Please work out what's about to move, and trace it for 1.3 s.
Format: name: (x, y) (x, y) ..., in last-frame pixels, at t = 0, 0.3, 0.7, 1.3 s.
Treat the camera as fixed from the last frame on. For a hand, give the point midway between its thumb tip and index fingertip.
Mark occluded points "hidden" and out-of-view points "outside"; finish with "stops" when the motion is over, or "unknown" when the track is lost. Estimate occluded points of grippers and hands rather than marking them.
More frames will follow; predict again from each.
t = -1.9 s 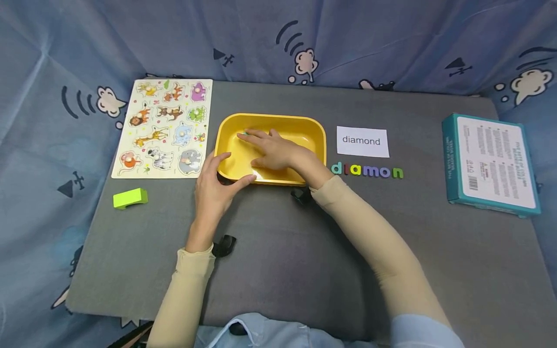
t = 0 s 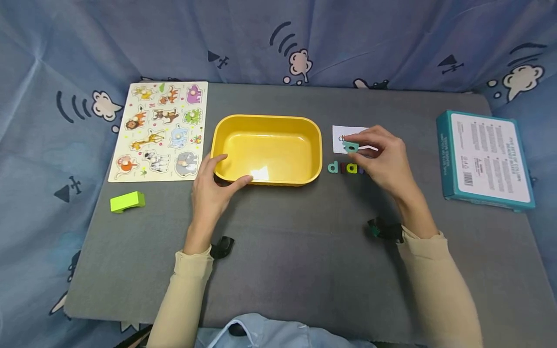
teal letter d: (351, 147) (377, 150) (404, 159) (406, 170)
right hand: (356, 147) (384, 150) (413, 159) (420, 168)

